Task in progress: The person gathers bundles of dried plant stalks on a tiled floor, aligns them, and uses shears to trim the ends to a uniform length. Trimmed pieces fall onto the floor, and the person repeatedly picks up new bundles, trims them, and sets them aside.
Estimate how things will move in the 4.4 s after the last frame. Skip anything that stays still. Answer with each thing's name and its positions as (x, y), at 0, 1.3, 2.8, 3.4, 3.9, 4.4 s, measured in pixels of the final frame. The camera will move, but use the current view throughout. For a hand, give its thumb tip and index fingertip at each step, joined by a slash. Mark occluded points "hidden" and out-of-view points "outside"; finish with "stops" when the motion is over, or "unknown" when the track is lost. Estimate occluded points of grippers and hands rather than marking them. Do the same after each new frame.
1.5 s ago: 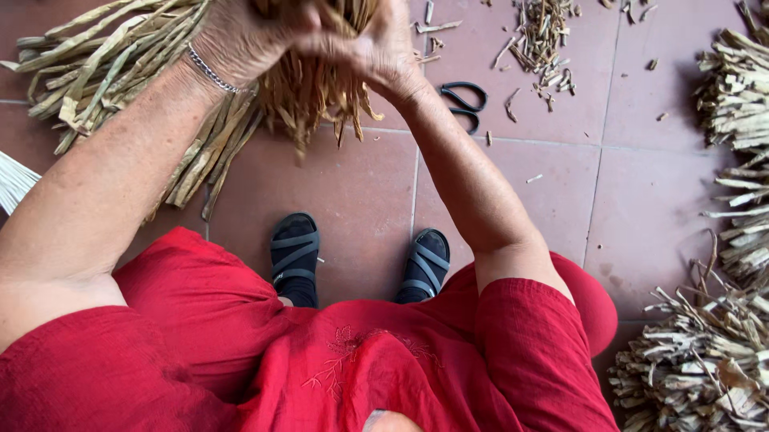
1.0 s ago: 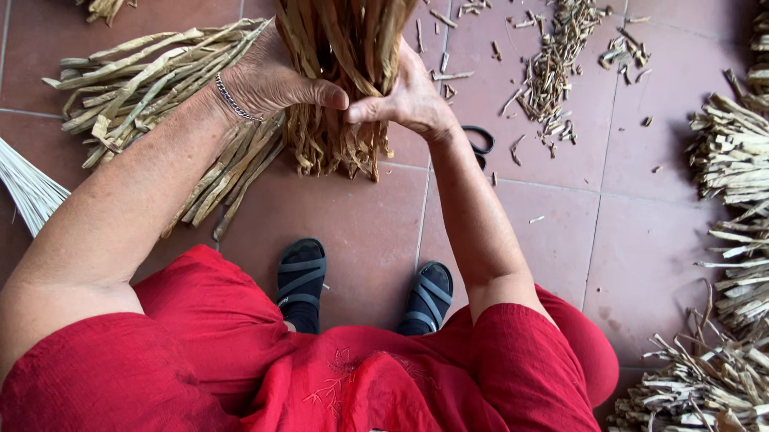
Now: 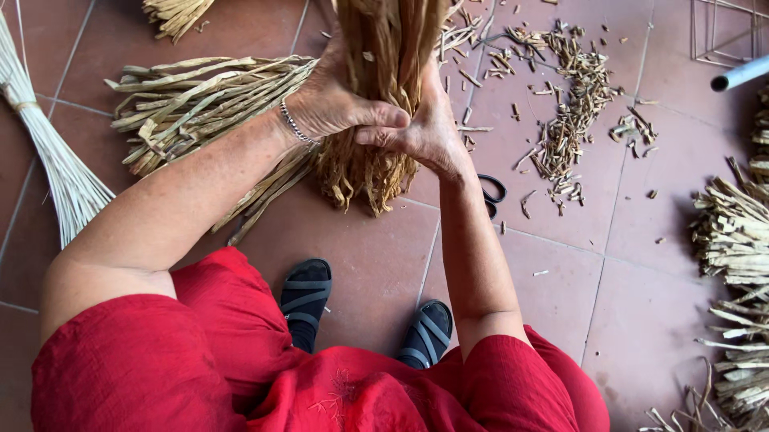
bundle of brown dried stalks: (384, 84) (482, 108) (563, 160) (544, 158) (473, 137) (459, 119)
right hand: (359, 137)/(407, 30) (478, 87)/(487, 72) (560, 163)/(554, 127) (540, 151)/(538, 114) (463, 137)/(470, 83) (451, 108)/(458, 92)

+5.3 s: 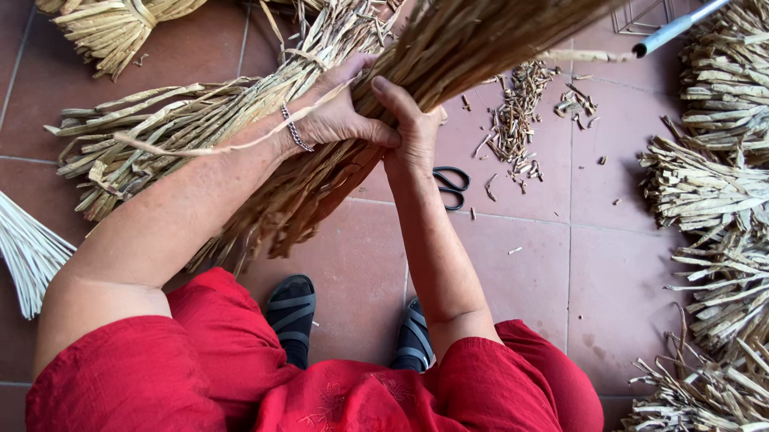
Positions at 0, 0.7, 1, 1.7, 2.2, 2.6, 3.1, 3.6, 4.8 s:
bundle of brown dried stalks: (390, 102) (349, 118) (338, 125) (330, 129) (344, 133) (361, 149) (361, 164) (311, 129) (381, 128)
single dried tying strand: (288, 120) (328, 86) (324, 93) (310, 97) (328, 125) (327, 133) (323, 148) (305, 111) (366, 124)
left hand: (395, 148)/(395, 67) (343, 167)/(354, 133) (345, 162)/(353, 134) (341, 155)/(333, 115) (348, 172)/(344, 144) (350, 179)/(357, 139) (340, 166)/(340, 166) (296, 98)/(319, 121) (369, 122)/(372, 87)
right hand: (384, 87)/(394, 66) (348, 101)/(351, 93) (339, 104)/(353, 96) (370, 124)/(387, 117) (353, 127)/(350, 134) (340, 134)/(344, 123) (326, 132)/(338, 132) (341, 142)/(364, 139) (382, 134)/(372, 122)

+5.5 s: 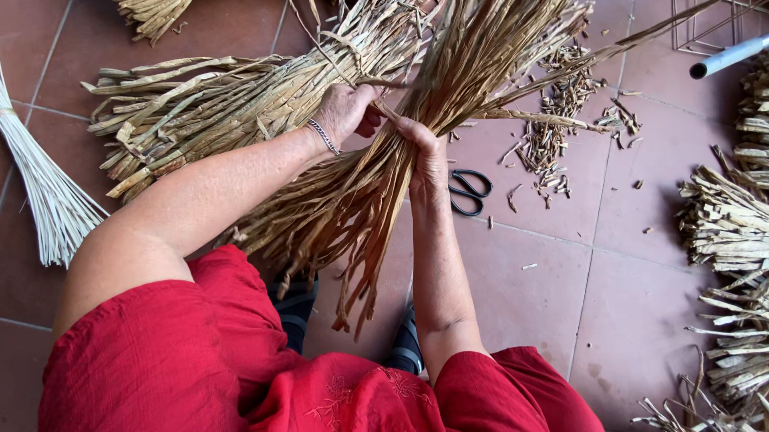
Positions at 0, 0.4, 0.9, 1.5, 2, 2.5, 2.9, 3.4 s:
bundle of brown dried stalks: (415, 130) (410, 135) (419, 140) (428, 144) (428, 145) (425, 139) (434, 136) (422, 145)
single dried tying strand: (382, 108) (387, 109) (382, 103) (395, 119) (393, 140) (399, 122) (424, 128) (408, 135)
left hand: (374, 90)/(380, 108) (380, 101)/(391, 104) (366, 73)/(367, 103) (380, 121)/(394, 95) (372, 142)/(361, 143) (372, 117)/(377, 119) (416, 136)/(412, 140) (383, 141)/(382, 132)
right hand: (405, 123)/(408, 111) (408, 138)/(389, 105) (413, 132)/(403, 135) (422, 134)/(413, 129) (418, 138)/(421, 125) (418, 135)/(414, 126) (435, 120)/(426, 115) (435, 126)/(428, 121)

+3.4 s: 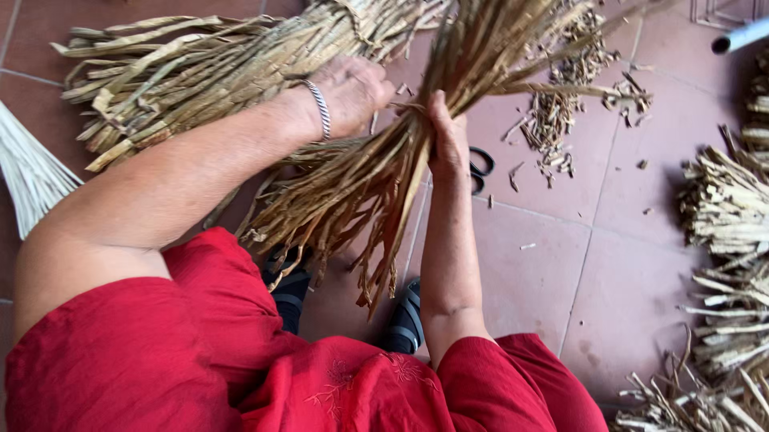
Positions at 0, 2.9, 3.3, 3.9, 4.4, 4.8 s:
bundle of brown dried stalks: (423, 118) (233, 82) (363, 95) (348, 68) (243, 34) hidden
left hand: (381, 112)/(380, 102) (360, 80)/(341, 26) (385, 76)/(370, 16) (335, 190)/(313, 131) (273, 157)/(251, 124) outside
right hand: (439, 97)/(430, 91) (369, 111)/(387, 77) (355, 132)/(394, 69) (362, 96)/(373, 50) (424, 60)/(396, 53) (406, 91)/(399, 89)

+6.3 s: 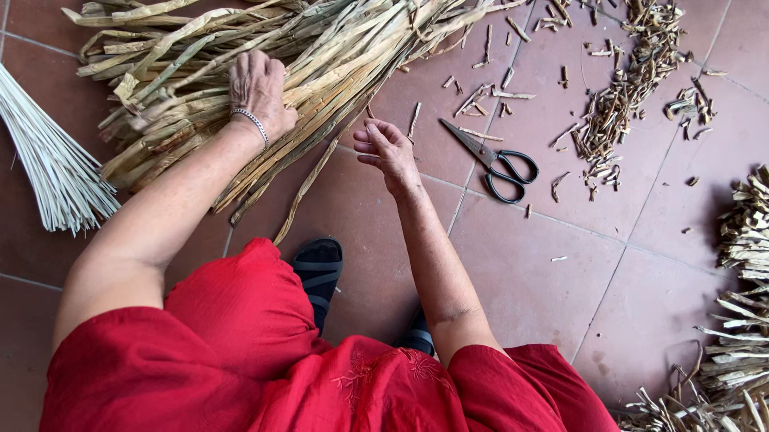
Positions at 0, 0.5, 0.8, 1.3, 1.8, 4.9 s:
bundle of tan dried stalks: (336, 72) (381, 145) (383, 151) (383, 151) (387, 159) (447, 78)
left hand: (284, 112)/(274, 72) (341, 209)/(344, 160) (335, 161)/(323, 92) (342, 184)/(353, 168) (336, 168)/(331, 130) (452, 44)/(450, 26)
right hand: (370, 120)/(365, 117) (372, 114)/(378, 110) (375, 124)/(376, 119) (370, 125)/(381, 122) (378, 148)/(385, 143) unknown

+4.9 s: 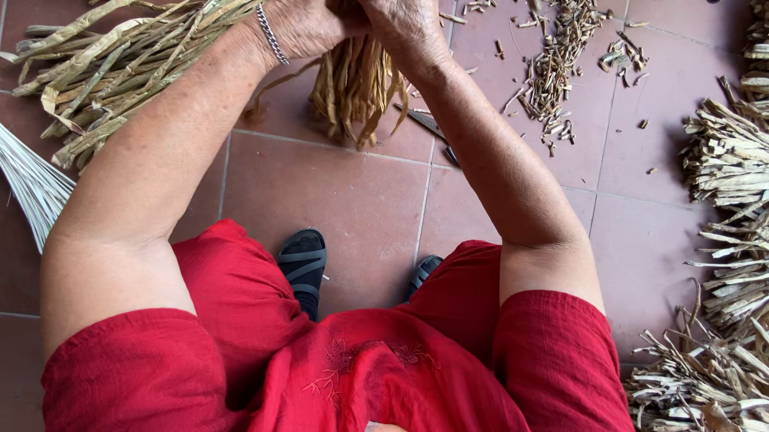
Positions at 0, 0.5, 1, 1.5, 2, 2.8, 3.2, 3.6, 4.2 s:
bundle of tan dried stalks: (358, 36) (351, 29) (343, 21) outside outside outside outside outside outside

